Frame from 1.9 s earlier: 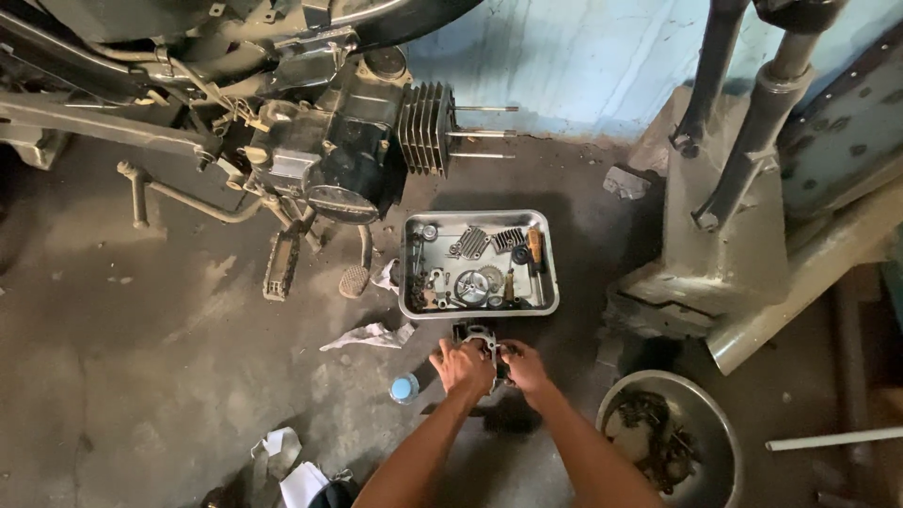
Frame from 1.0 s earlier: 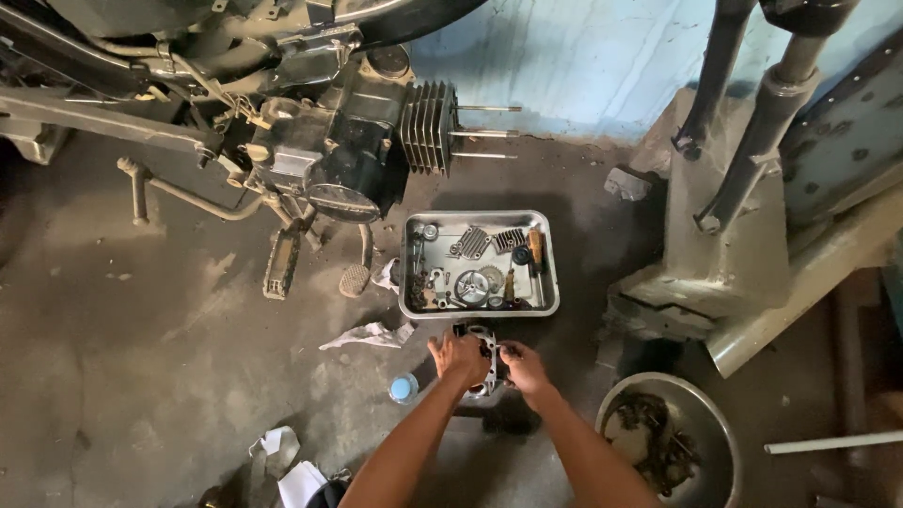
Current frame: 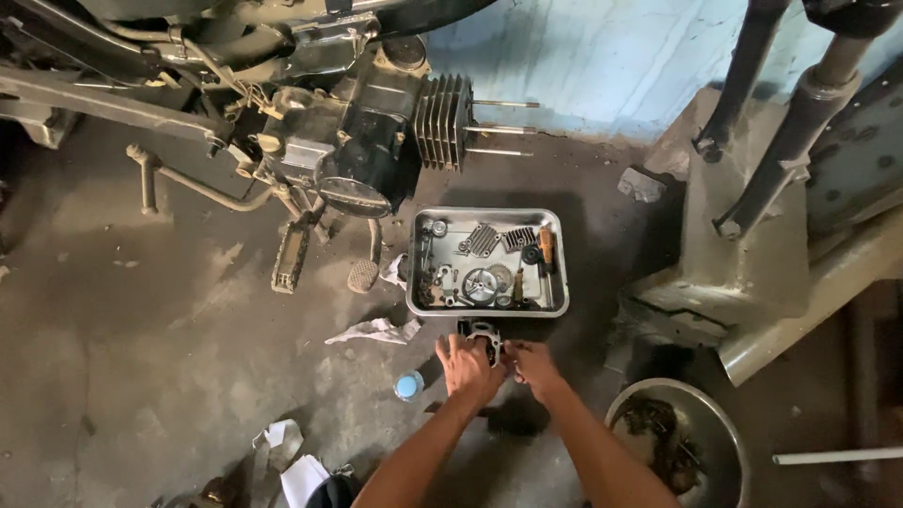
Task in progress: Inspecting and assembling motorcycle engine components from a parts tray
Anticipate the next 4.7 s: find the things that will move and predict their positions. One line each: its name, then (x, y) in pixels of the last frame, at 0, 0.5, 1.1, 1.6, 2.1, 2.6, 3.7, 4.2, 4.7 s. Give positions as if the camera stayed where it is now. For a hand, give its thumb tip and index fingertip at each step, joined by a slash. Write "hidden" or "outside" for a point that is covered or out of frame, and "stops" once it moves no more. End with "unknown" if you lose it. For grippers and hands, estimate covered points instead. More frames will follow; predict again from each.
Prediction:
steel rocker shaft pin: hidden hidden hidden (466, 305) (483, 311) (497, 298) (532, 309) (509, 367) (498, 371)
dark metal rocker arm: hidden hidden (487, 310) (474, 304) (488, 304) (515, 298) (548, 326) (529, 362) (519, 367)
left hand: (498, 367)/(486, 350) (487, 348)/(486, 362) (503, 363)/(481, 359) (504, 364)/(483, 353) (501, 366)/(486, 350) (491, 361)/(475, 348) (492, 362)/(480, 358) (487, 353)/(481, 359) (485, 355)/(482, 358)
right hand: (504, 344)/(504, 350) (505, 332)/(512, 353) (493, 317)/(478, 307) (470, 310)/(464, 301) (492, 310)/(480, 312) (502, 310)/(494, 305) (533, 316)/(523, 304) (513, 376)/(514, 370) (504, 372)/(504, 370)

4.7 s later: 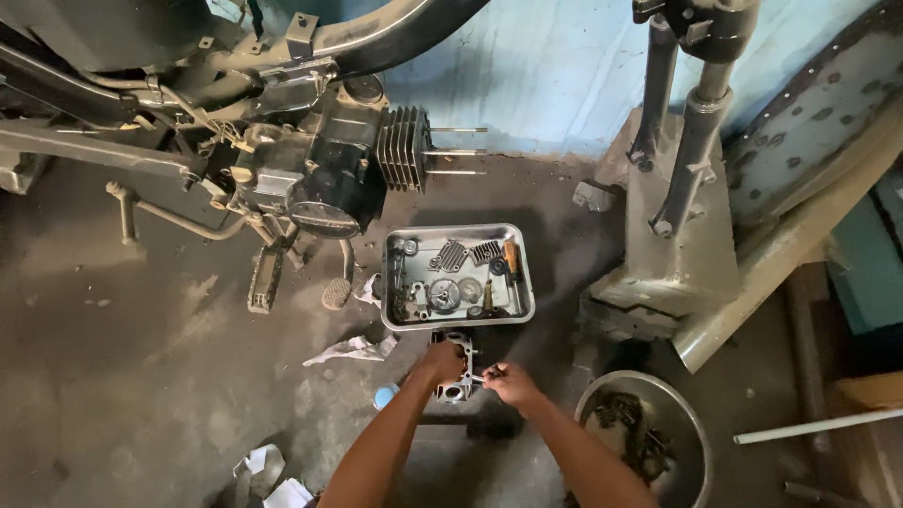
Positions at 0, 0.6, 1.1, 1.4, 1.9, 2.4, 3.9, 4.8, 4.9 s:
right hand: (483, 378)/(482, 377) (487, 375)/(488, 380) (482, 373)/(480, 384) (484, 372)/(482, 386) (482, 382)/(480, 387) (481, 375)/(482, 380) (488, 359)/(491, 373) (477, 373)/(474, 380) (477, 372)/(475, 384)

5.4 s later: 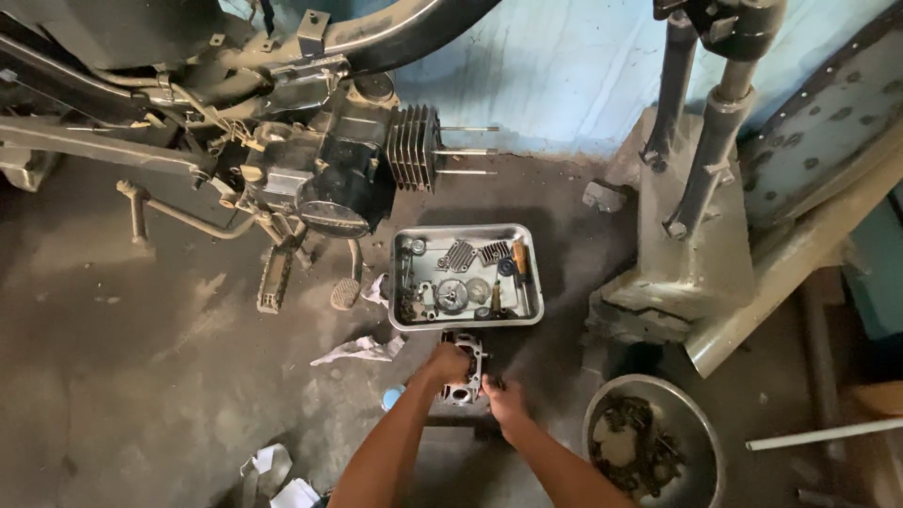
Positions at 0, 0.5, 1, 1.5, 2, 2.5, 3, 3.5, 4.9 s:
dark metal rocker arm: (497, 382) (493, 381) (494, 381) (493, 381) (496, 382) (494, 374) (495, 361) (490, 362) (465, 358)
left hand: (457, 377)/(454, 369) (466, 366)/(471, 373) (454, 382)/(449, 373) (454, 378)/(447, 374) (462, 367)/(459, 368) (458, 365)/(452, 367) (457, 364)/(456, 361) (463, 364)/(459, 363) (454, 357)/(467, 345)
right hand: (485, 380)/(482, 389) (483, 377)/(481, 383) (483, 379)/(481, 381) (481, 382)/(486, 378) (481, 382)/(484, 376) (481, 375)/(485, 369) (485, 362)/(487, 355) (477, 360)/(488, 356) (466, 364)/(470, 349)

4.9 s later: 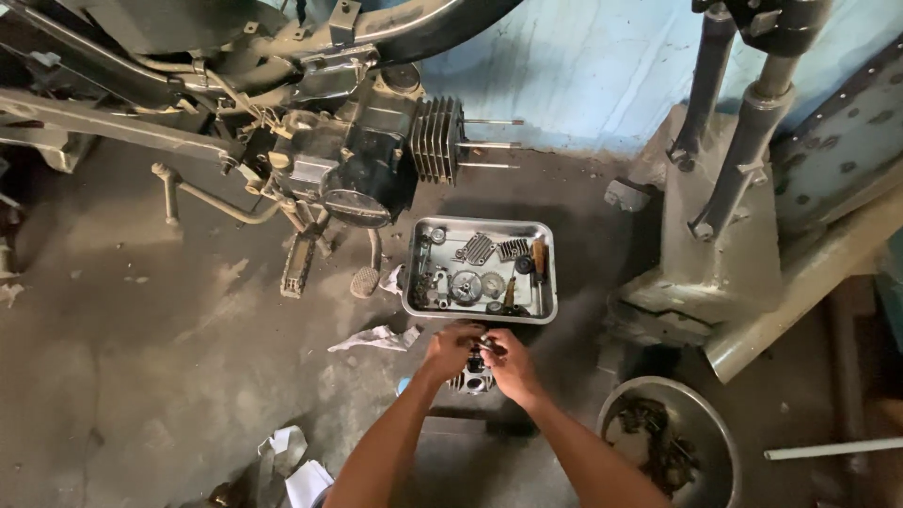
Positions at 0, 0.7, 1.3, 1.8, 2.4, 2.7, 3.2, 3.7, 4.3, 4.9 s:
dark metal rocker arm: (480, 344) (471, 334) (470, 352) (466, 356) (465, 353) (464, 353) (463, 355) (461, 351) (461, 351) hidden
left hand: (469, 343)/(483, 332) (470, 355)/(468, 343) (450, 347)/(464, 330) (449, 351)/(454, 332) (462, 359)/(451, 334) (458, 357)/(450, 336) (466, 350)/(456, 331) (458, 358)/(455, 332) (451, 354)/(452, 325) (460, 357)/(451, 331)
right hand: (480, 351)/(485, 336) (478, 344)/(482, 333) (471, 364)/(478, 356) (475, 358)/(478, 350) (475, 356)/(478, 350) (474, 356)/(476, 353) (469, 365)/(471, 362) (469, 366)/(468, 355) (470, 364)/(466, 354) (485, 340)/(486, 335)

